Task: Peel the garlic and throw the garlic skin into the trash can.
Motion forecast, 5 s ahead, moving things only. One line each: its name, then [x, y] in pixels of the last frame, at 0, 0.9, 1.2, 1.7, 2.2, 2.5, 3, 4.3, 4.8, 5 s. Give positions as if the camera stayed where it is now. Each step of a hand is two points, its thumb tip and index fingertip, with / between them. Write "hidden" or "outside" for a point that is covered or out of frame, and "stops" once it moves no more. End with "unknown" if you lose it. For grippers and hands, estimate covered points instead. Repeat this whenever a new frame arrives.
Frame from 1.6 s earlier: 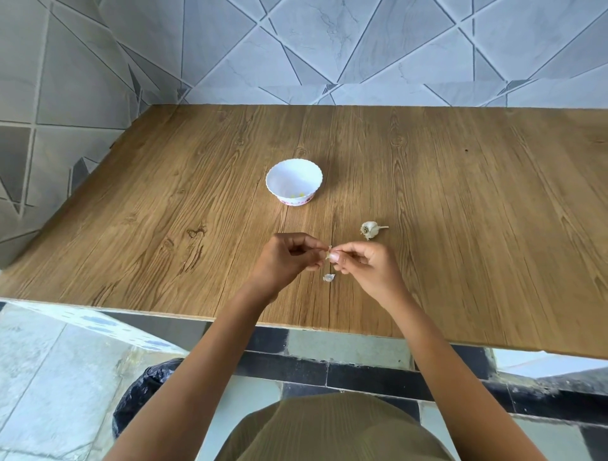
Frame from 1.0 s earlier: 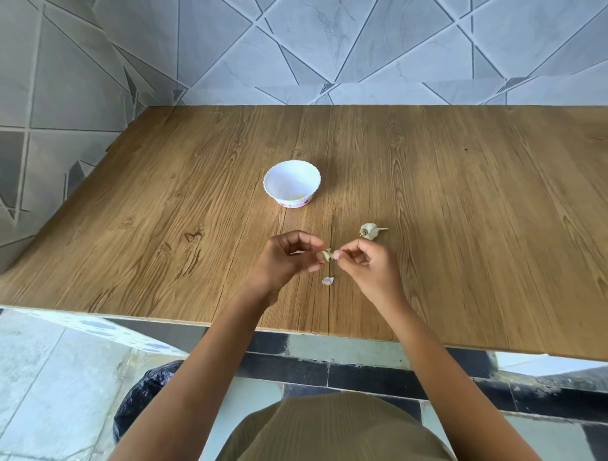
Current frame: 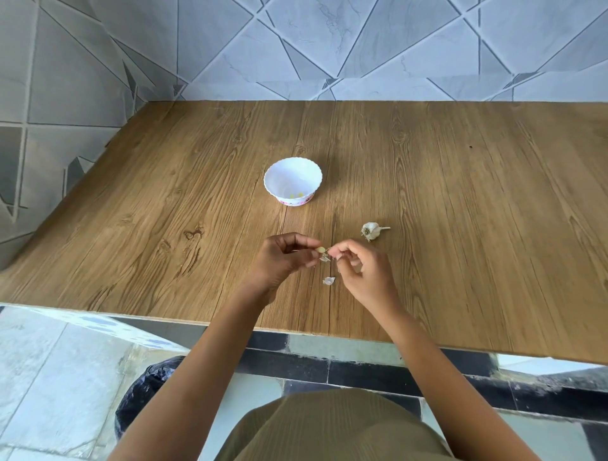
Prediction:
garlic clove: [321, 250] [286, 234] stops
garlic skin pieces: [329, 280] [329, 280] [329, 280] [336, 280] [366, 275] [387, 272] [409, 272] [416, 275] stops
left hand: [317, 257]/[320, 246] [281, 236]/[284, 233] [306, 248]/[325, 242] [334, 278]/[354, 266] [339, 262]/[349, 262] [369, 259]/[382, 262] [338, 240]/[352, 240] [343, 253]/[351, 254] [352, 265]/[357, 263] [355, 261]/[357, 264]
right hand: [338, 254]/[329, 252] [357, 275]/[358, 262] [357, 277]/[358, 261] [361, 275]/[362, 258] [385, 249]/[372, 239] [376, 252]/[375, 252] [399, 254]/[388, 246] stops

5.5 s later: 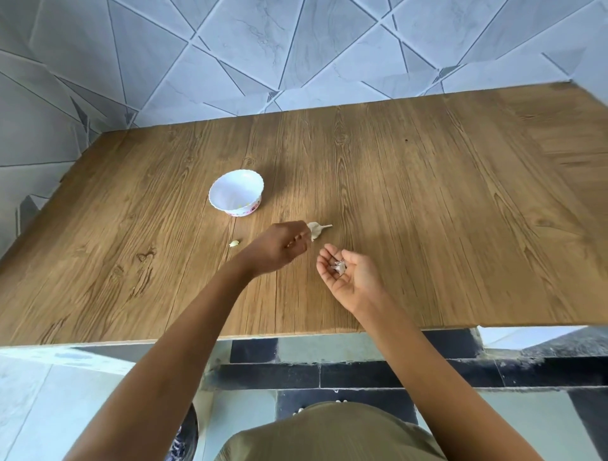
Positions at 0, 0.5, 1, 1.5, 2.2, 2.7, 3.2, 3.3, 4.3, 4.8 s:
garlic skin pieces: [338, 267] [336, 264] [336, 261] [334, 258] [319, 259] [269, 266] [212, 284] [190, 299] [119, 430] hidden
left hand: [307, 241]/[305, 246] [326, 254]/[334, 253] [281, 249]/[288, 250] [292, 246]/[284, 253] [265, 238]/[280, 229] [203, 265]/[204, 251] [157, 305]/[149, 294] [137, 324]/[129, 313] outside/[100, 459] [122, 447]/[124, 439]
right hand: [335, 252]/[321, 247] [332, 249]/[324, 246] [334, 246]/[319, 241] [332, 244]/[316, 239] [316, 244]/[301, 239] [267, 251]/[248, 249] [206, 272]/[185, 278] [183, 286]/[161, 295] [114, 431]/[106, 438] [139, 413]/[136, 437]

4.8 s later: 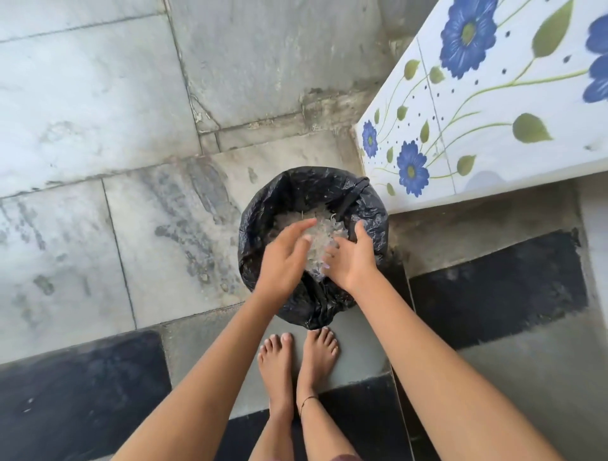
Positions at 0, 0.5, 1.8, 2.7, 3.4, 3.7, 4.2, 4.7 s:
right hand: [356, 220]/[316, 231] [359, 233]/[353, 226] unknown

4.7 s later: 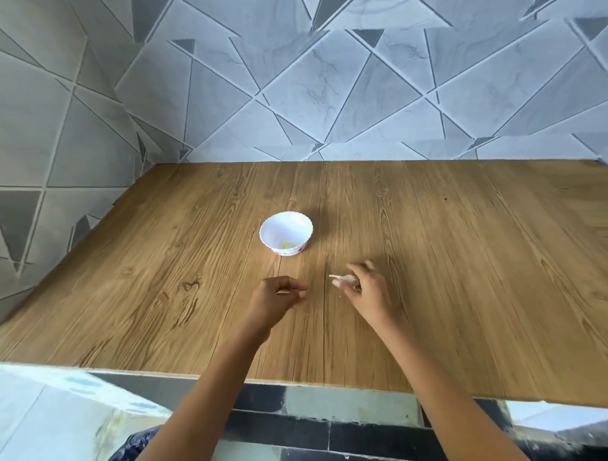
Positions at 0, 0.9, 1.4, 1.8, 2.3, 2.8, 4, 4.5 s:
garlic clove: [303, 292] [299, 329] [318, 313] [325, 307] [326, 306] [322, 302] [327, 297] [327, 297]
left hand: [303, 294]/[306, 289] [299, 328]/[300, 328] [316, 312]/[316, 309] [323, 303]/[320, 309] [326, 298]/[317, 307] [319, 298]/[314, 315] [326, 299]/[327, 300] [324, 295]/[326, 299]
right hand: [335, 281]/[347, 269] [321, 334]/[325, 315] [319, 313]/[316, 318] [326, 304]/[323, 320] [330, 302]/[330, 321] [323, 301]/[326, 310] [331, 290]/[329, 299] [330, 291]/[328, 300]

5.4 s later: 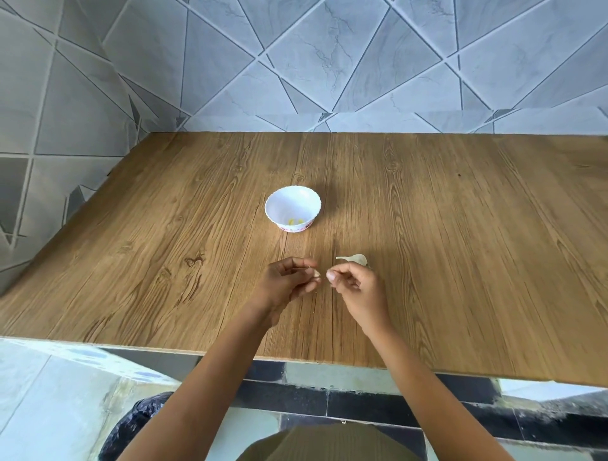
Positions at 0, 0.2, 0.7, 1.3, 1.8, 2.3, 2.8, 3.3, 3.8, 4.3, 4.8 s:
garlic clove: [316, 275] [317, 272] [318, 273] [328, 275] [324, 277] [315, 274] [319, 275] [317, 273] [318, 276] [330, 272] [332, 272]
garlic skin pieces: hidden hidden hidden hidden hidden hidden hidden hidden [312, 274] [313, 278] [313, 297]
left hand: [312, 272]/[316, 266] [313, 273]/[315, 267] [318, 272]/[318, 269] [324, 273]/[326, 270] [323, 272]/[326, 269] [310, 274]/[312, 266] [315, 276]/[314, 268] [311, 271]/[306, 265] [308, 272]/[300, 264] [299, 274]/[300, 268] [302, 278]/[312, 278]
right hand: [327, 273]/[327, 276] [319, 275]/[318, 270] [321, 273]/[318, 272] [329, 265]/[329, 277] [326, 266]/[332, 281] [325, 277]/[320, 275] [322, 279]/[318, 279] [319, 277]/[317, 266] [323, 279]/[317, 269] [332, 269]/[324, 271] [335, 268]/[329, 271]

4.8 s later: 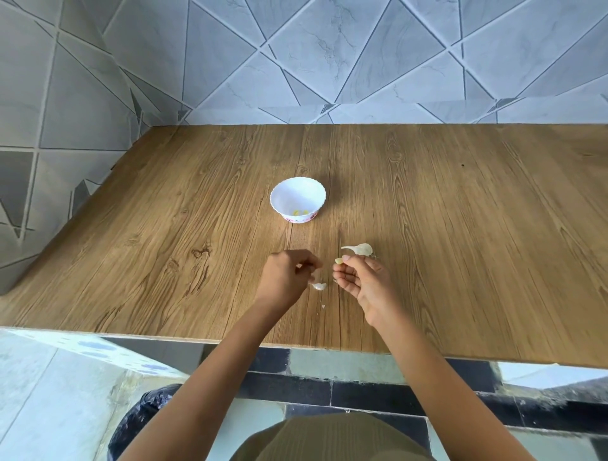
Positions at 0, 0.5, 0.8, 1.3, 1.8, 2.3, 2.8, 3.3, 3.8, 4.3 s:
garlic clove: [339, 260] [310, 253] [275, 243] stops
garlic skin pieces: [319, 286] [319, 286] [319, 286] [319, 286] [341, 276] [357, 284] [374, 292] [393, 302] [388, 302] [378, 299]
left hand: [309, 267]/[318, 267] [308, 256]/[305, 253] [271, 244]/[272, 242] [278, 262]/[298, 249] [322, 274]/[348, 270] [317, 320]/[330, 309] [350, 281]/[365, 283] [336, 259]/[350, 261] [312, 293]/[339, 298] [309, 289]/[332, 291]
right hand: [342, 257]/[336, 259] [340, 265]/[335, 263] [351, 291]/[356, 275] [354, 291]/[360, 274] [367, 296]/[372, 280] [367, 293]/[372, 272] [368, 277]/[354, 275] [396, 279]/[383, 272] [392, 280]/[378, 273] [379, 277]/[365, 272]

